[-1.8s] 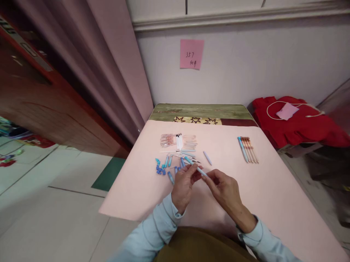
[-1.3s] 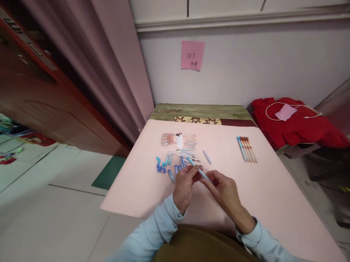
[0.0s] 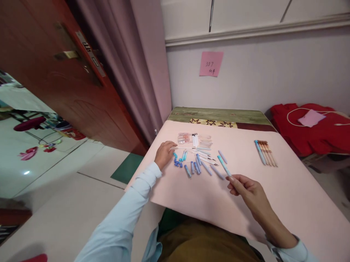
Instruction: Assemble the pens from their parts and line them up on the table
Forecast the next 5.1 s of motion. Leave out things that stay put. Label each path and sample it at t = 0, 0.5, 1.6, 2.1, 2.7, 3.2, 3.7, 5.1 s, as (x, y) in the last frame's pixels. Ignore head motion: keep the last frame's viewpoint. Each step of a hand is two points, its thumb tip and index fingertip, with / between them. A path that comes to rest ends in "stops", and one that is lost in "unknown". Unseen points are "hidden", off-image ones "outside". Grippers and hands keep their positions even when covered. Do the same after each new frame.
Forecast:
light blue pen: (225, 167) (224, 175) (213, 182) (207, 193) (244, 148) (256, 142) (256, 142) (257, 151)
small blue pen end cap: (175, 154) (173, 152) (202, 164) (199, 178) (241, 136) (254, 135) (254, 136) (253, 140)
left hand: (177, 151)/(180, 147) (174, 153)/(177, 153) (203, 163)/(201, 162) (201, 175)/(197, 172) (204, 151)/(197, 145) (190, 160)/(181, 149) (190, 162)/(184, 152) (185, 164)/(182, 158)
right hand: (228, 178)/(226, 181) (229, 186)/(224, 189) (221, 196)/(218, 189) (210, 202)/(212, 204) (246, 161)/(247, 162) (258, 150)/(258, 151) (256, 147)/(260, 147) (210, 152)/(211, 154)

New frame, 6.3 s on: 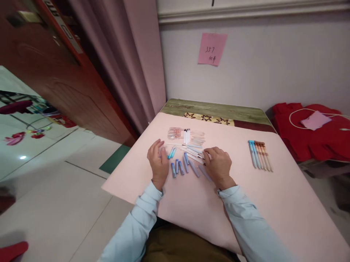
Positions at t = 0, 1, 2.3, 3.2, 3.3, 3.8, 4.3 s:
turquoise pen upper barrel: (173, 153) (173, 154) (183, 158) (162, 156) (162, 156) (173, 164) (182, 174)
left hand: (164, 149)/(165, 143) (169, 153)/(169, 153) (187, 163)/(186, 159) (161, 157)/(161, 156) (161, 158)/(161, 156) (171, 165)/(171, 164) (178, 173)/(178, 174)
right hand: (205, 152)/(205, 153) (199, 152)/(201, 151) (190, 162)/(189, 160) (181, 148)/(182, 149) (182, 147)/(183, 148) (181, 171)/(182, 169) (184, 180)/(185, 178)

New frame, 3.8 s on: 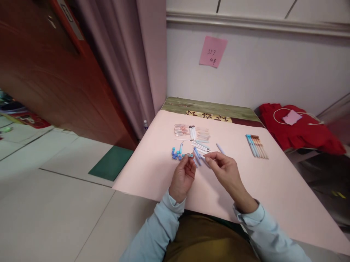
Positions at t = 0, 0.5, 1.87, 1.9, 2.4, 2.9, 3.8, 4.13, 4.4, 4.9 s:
turquoise pen upper barrel: (189, 156) (200, 164) (185, 146) (186, 148) (193, 149) (196, 151) (190, 149) stops
left hand: (187, 157)/(189, 156) (198, 163)/(198, 164) (185, 148)/(187, 145) (185, 148)/(187, 146) (193, 151)/(194, 149) (196, 151)/(196, 152) (190, 149)/(192, 148) stops
right hand: (206, 159)/(204, 158) (208, 167)/(208, 165) (214, 159)/(211, 159) (213, 159)/(210, 159) (214, 150)/(214, 152) (205, 154)/(203, 153) (215, 155)/(214, 155) stops

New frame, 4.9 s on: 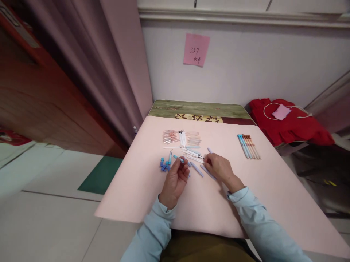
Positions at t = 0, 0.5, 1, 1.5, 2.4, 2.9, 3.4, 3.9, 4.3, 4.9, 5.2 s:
turquoise pen upper barrel: (179, 159) (178, 156) (170, 148) (158, 145) (176, 142) (187, 142) (198, 144) (199, 145) (201, 147) (200, 147) (197, 146)
pale blue pen lower barrel: (192, 152) (192, 152) (192, 152) (190, 147) (204, 155) (207, 155) (211, 156) (218, 154) (218, 154) (213, 154) (215, 155)
left hand: (179, 159)/(183, 159) (177, 155)/(180, 155) (170, 150)/(172, 148) (159, 146)/(161, 144) (175, 142)/(178, 140) (188, 140)/(191, 141) (199, 144)/(202, 144) (200, 142)/(203, 144) (205, 145)/(205, 148) (207, 145)/(206, 149) (203, 144)/(203, 148)
right hand: (206, 163)/(206, 163) (207, 161)/(206, 162) (197, 149)/(196, 151) (194, 145)/(194, 147) (211, 158)/(207, 156) (216, 158)/(211, 157) (214, 161)/(213, 156) (226, 157)/(224, 156) (222, 156)/(221, 153) (220, 154)/(219, 157) (219, 157)/(219, 157)

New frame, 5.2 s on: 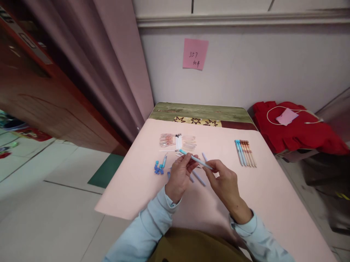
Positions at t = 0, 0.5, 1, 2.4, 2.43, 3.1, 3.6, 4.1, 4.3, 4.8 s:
turquoise pen upper barrel: (186, 154) (188, 156) (189, 160) (190, 164) (190, 164) (190, 162) (192, 165) (212, 152) (232, 141) (233, 143)
pale blue pen lower barrel: (203, 164) (200, 163) (200, 169) (198, 174) (198, 174) (198, 172) (198, 176) (215, 164) (233, 152) (235, 150)
small blue pen end cap: hidden hidden hidden (171, 151) (176, 151) (184, 154) (189, 159) (210, 145) (231, 136) (232, 138)
left hand: (191, 153)/(192, 156) (193, 155)/(195, 157) (195, 159)/(197, 164) (170, 147)/(170, 147) (172, 148)/(172, 147) (183, 150)/(182, 151) (189, 154)/(187, 155) (192, 154)/(187, 149) (188, 175)/(184, 170) (189, 189)/(188, 187)
right hand: (205, 167)/(207, 166) (205, 166)/(207, 171) (200, 171)/(203, 178) (200, 178)/(200, 181) (199, 178)/(200, 182) (201, 177)/(202, 181) (198, 181)/(199, 180) (217, 168)/(218, 169) (235, 158)/(235, 160) (238, 154)/(237, 154)

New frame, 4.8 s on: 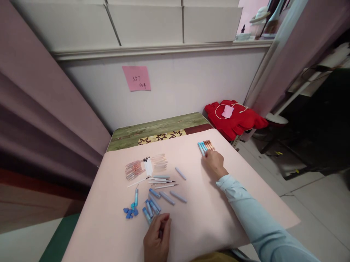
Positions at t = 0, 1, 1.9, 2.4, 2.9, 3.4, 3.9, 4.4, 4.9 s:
pale blue pen lower barrel: (203, 154) (209, 162) stops
turquoise pen upper barrel: (136, 196) (136, 196) (138, 199) (119, 219) (131, 224) (127, 228) outside outside (133, 221)
left hand: (170, 221)/(170, 218) (171, 224)/(172, 222) (139, 202)/(138, 205) (122, 222)/(116, 220) (133, 230)/(136, 217) (124, 229)/(130, 224) outside outside/(144, 261) (132, 222)/(134, 221)
right hand: (206, 157)/(206, 157) (184, 171)/(186, 172) (184, 172)/(185, 172) (181, 176)/(182, 176) (177, 185)/(179, 183) (158, 203)/(160, 203) (148, 199)/(148, 200) (148, 201)/(151, 200) (137, 228)/(145, 224)

